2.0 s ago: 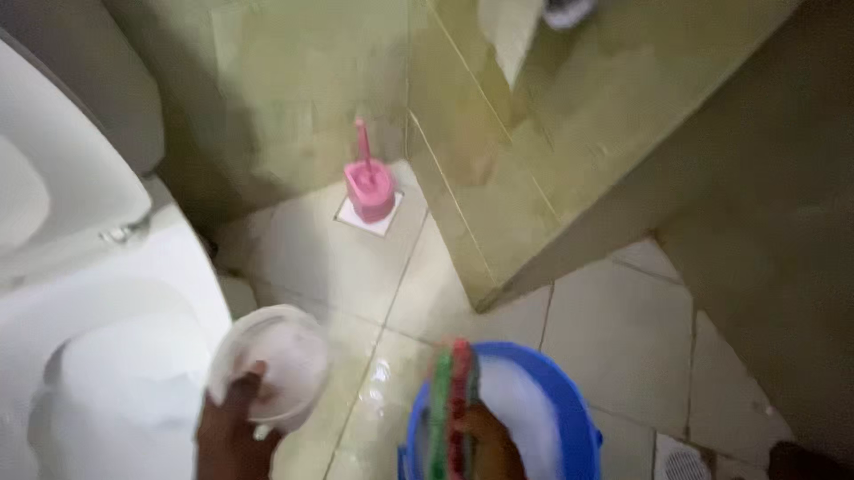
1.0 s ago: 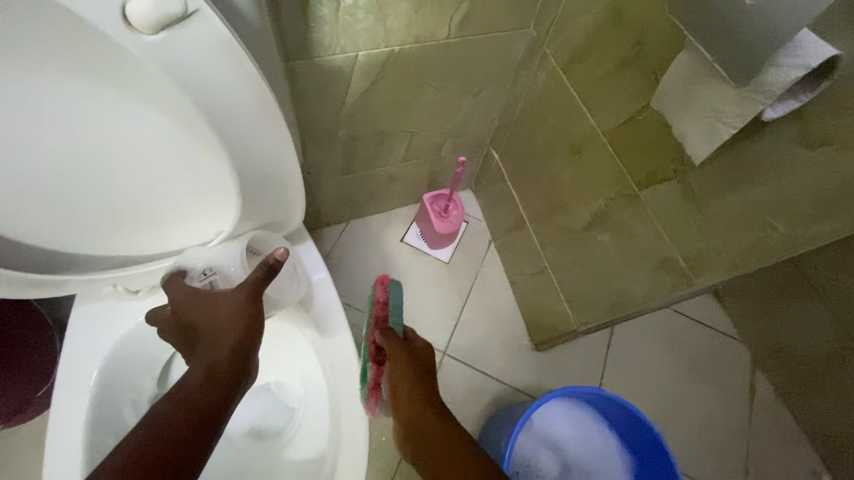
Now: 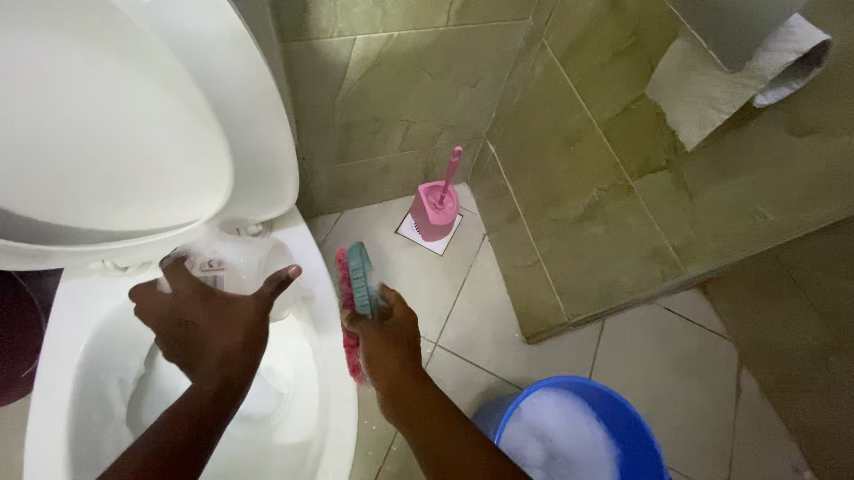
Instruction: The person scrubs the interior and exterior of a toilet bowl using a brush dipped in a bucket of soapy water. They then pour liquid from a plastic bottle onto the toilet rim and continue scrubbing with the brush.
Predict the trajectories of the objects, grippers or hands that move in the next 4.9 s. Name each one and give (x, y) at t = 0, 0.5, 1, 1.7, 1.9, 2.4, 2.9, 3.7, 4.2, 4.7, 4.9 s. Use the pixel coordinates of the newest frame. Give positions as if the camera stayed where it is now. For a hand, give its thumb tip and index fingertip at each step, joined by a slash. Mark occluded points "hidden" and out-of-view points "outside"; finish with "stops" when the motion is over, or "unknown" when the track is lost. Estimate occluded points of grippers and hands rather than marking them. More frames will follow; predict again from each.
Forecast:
clear plastic jar: (235, 272) (251, 312) (269, 387) (269, 424) (259, 454) outside (251, 438) (184, 376) (212, 349) (230, 320) (216, 321)
green scrub brush with red bristles: (356, 307) (373, 334) (374, 376) (384, 419) (382, 441) (380, 468) outside (335, 394) (330, 381) (320, 249) (308, 284)
left hand: (293, 275)/(174, 266) (309, 313)/(188, 309) (328, 387)/(209, 381) (340, 437)/(220, 413) (327, 464)/(205, 446) outside/(240, 463) (311, 452)/(196, 434) (241, 375)/(153, 351) (221, 366)/(171, 322) (234, 332)/(176, 310) (209, 327)/(157, 315)
right hand: (347, 313)/(370, 291) (361, 343)/(377, 317) (363, 390)/(392, 350) (373, 437)/(402, 394) (371, 459)/(398, 413) outside/(402, 437) outside/(371, 446) (326, 446)/(315, 386) (322, 398)/(304, 343) (317, 288)/(301, 242) (315, 303)/(287, 259)

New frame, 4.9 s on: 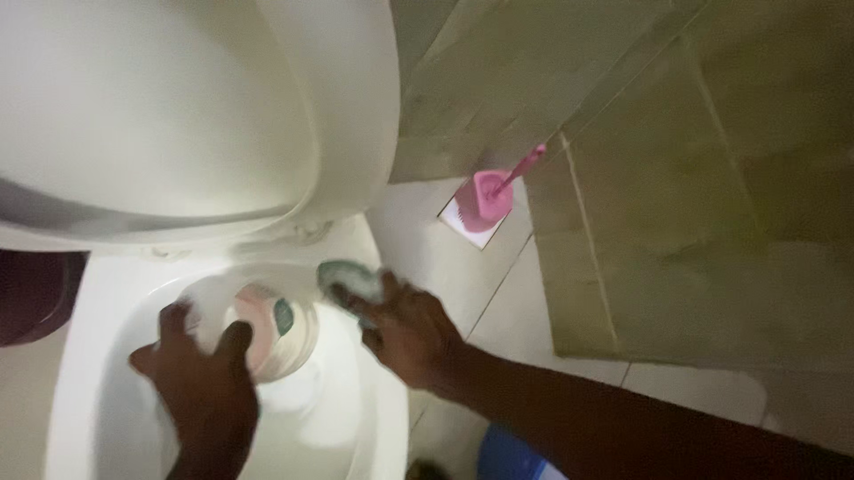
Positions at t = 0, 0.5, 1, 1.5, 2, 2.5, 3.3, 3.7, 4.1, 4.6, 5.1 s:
clear plastic jar: (254, 321) (259, 329) (241, 355) (259, 361) (263, 356) (264, 345) (267, 372) (271, 401) (274, 426) outside outside
green scrub brush with red bristles: (360, 295) (375, 273) (368, 258) (383, 274) (365, 261) (371, 254) (395, 350) (390, 384) (382, 440) (386, 446) (404, 411)
left hand: (247, 331)/(190, 306) (248, 331)/(192, 311) (235, 360)/(218, 338) (262, 365)/(201, 349) (265, 357)/(199, 336) (269, 345)/(204, 330) (279, 375)/(216, 349) (283, 409)/(222, 376) (289, 441)/(227, 396) outside/(212, 458) outside
right hand: (366, 317)/(341, 263) (363, 308)/(355, 252) (360, 297)/(353, 242) (370, 303)/(372, 247) (352, 282)/(354, 224) (353, 303)/(350, 242) (390, 370)/(379, 310) (386, 414)/(371, 350) (376, 479)/(371, 401) outside/(360, 431) (374, 459)/(387, 403)

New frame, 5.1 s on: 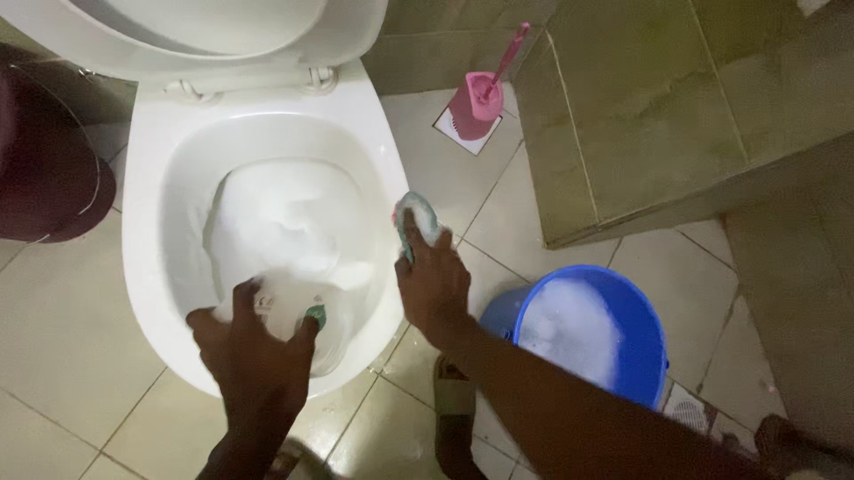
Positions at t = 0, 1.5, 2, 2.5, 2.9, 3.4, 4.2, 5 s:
clear plastic jar: (294, 311) (86, 402) (33, 351) outside (8, 320) hidden hidden hidden
green scrub brush with red bristles: (418, 233) (207, 366) (200, 369) (190, 373) (185, 337) (151, 297) (121, 246) (91, 272)
left hand: (315, 324)/(253, 287) (143, 416)/(36, 373) (120, 366)/outside (66, 347)/outside (90, 320)/outside unknown
right hand: (396, 275)/(403, 226) (212, 405)/(187, 351) (213, 413)/(175, 357) (198, 405)/(153, 358) (192, 364)/(143, 313) (161, 343)/(130, 281) (129, 298)/(94, 255) (95, 318)/(61, 267)

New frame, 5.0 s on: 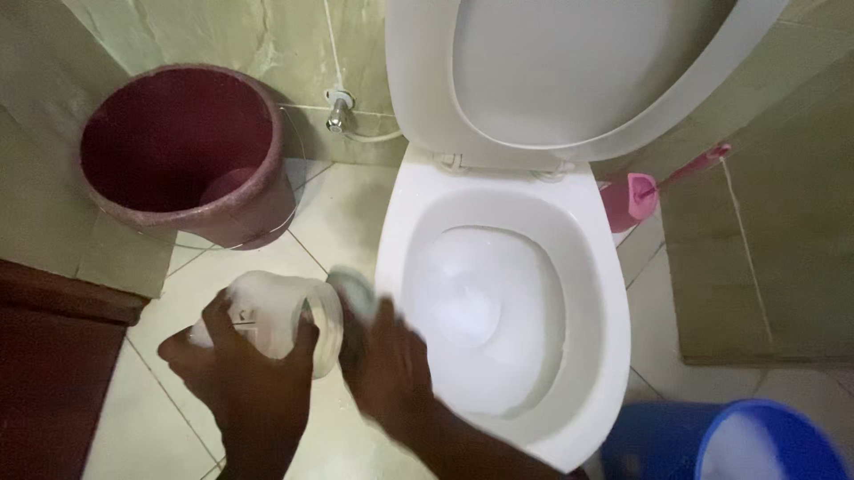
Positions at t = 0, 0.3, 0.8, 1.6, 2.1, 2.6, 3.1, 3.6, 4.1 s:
clear plastic jar: hidden hidden hidden (464, 307) (733, 437) (743, 455) (697, 464) (679, 444) (766, 433)
green scrub brush with red bristles: (356, 309) (356, 315) (396, 222) (589, 375) outside outside outside outside outside
right hand: (345, 352)/(341, 301) (346, 345)/(337, 291) (374, 255)/(384, 206) (584, 395)/(610, 360) outside outside outside outside outside

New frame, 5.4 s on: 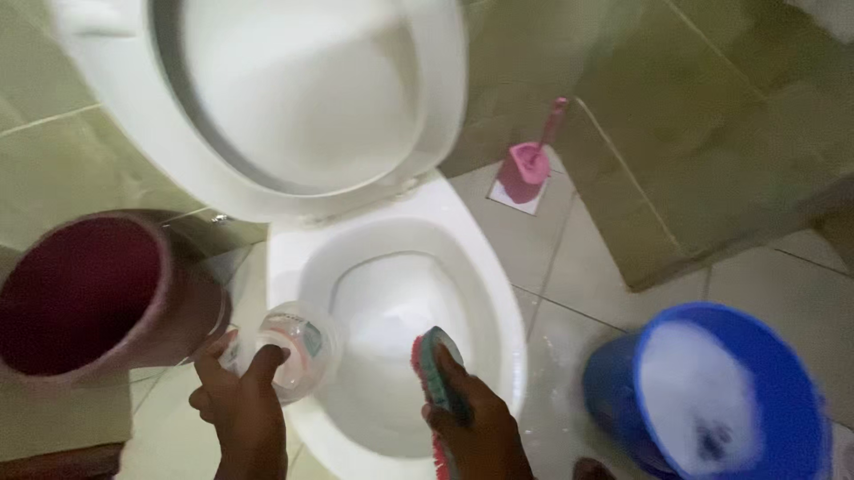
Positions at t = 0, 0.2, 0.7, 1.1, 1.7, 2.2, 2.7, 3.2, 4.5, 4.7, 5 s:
clear plastic jar: (286, 352) (197, 347) (178, 269) (188, 280) (169, 278) (155, 287) (171, 343) (155, 386) (206, 443) (198, 449) (188, 457)
green scrub brush with red bristles: (439, 387) (353, 376) (276, 310) (252, 286) (232, 267) (235, 289) (255, 264) (225, 372) (250, 381) (283, 417) (264, 423)
left hand: (285, 351)/(233, 337) (197, 339)/(133, 352) (184, 254)/(113, 268) (200, 267)/(123, 282) (194, 262)/(110, 285) (183, 269)/(96, 284) (176, 333)/(104, 356) (167, 376)/(91, 383) (224, 443)/(160, 428) (218, 448)/(158, 423) (202, 452)/(140, 435)
right hand: (430, 405)/(445, 346) (334, 394)/(356, 330) (258, 329)/(281, 278) (235, 315)/(245, 259) (227, 305)/(215, 254) (231, 321)/(241, 282) (256, 307)/(254, 261) (221, 398)/(209, 336) (245, 421)/(236, 358) (275, 454)/(263, 385) (263, 460)/(243, 403)

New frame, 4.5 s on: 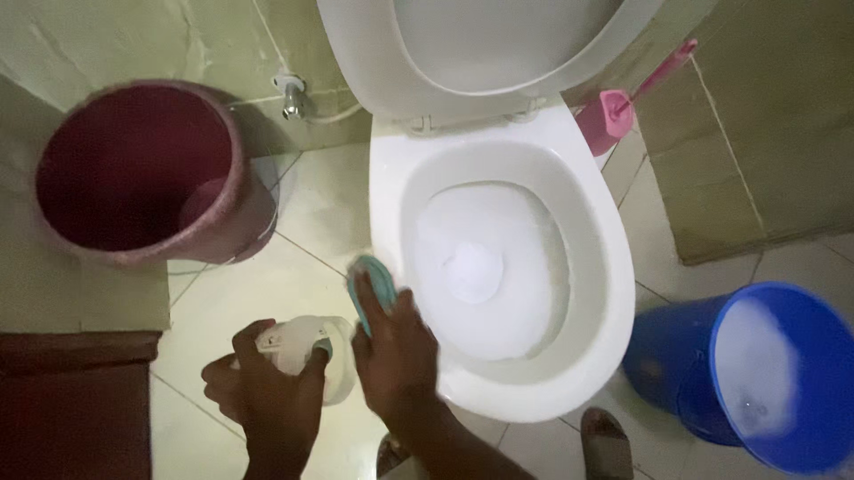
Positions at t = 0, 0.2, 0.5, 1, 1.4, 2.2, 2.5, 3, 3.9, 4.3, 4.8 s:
clear plastic jar: (304, 355) (301, 358) (293, 364) (327, 402) (355, 415) (484, 360) (513, 313) (535, 260) (543, 145) (524, 158) (491, 176)
green scrub brush with red bristles: (374, 301) (404, 347) (388, 348) (432, 382) (466, 420) (585, 352) (590, 327) (603, 262) (598, 202) (579, 148) (563, 168)
left hand: (323, 359)/(259, 328) (320, 362)/(262, 322) (307, 362)/(245, 330) (330, 412)/(286, 367) (361, 423)/(312, 375) (497, 366)/(449, 314) (533, 322)/(478, 283) (550, 265)/(501, 224) (567, 154)/(517, 119) (533, 158)/(473, 141) (501, 169)/(433, 171)
right hand: (361, 342)/(365, 273) (389, 382)/(388, 309) (378, 385)/(374, 322) (437, 428)/(417, 360) (471, 464)/(454, 394) (578, 385)/(573, 328) (578, 359)/(586, 296) (580, 290)/(605, 229) (586, 237)/(596, 179) (569, 182)/(575, 131) (554, 195)/(554, 140)

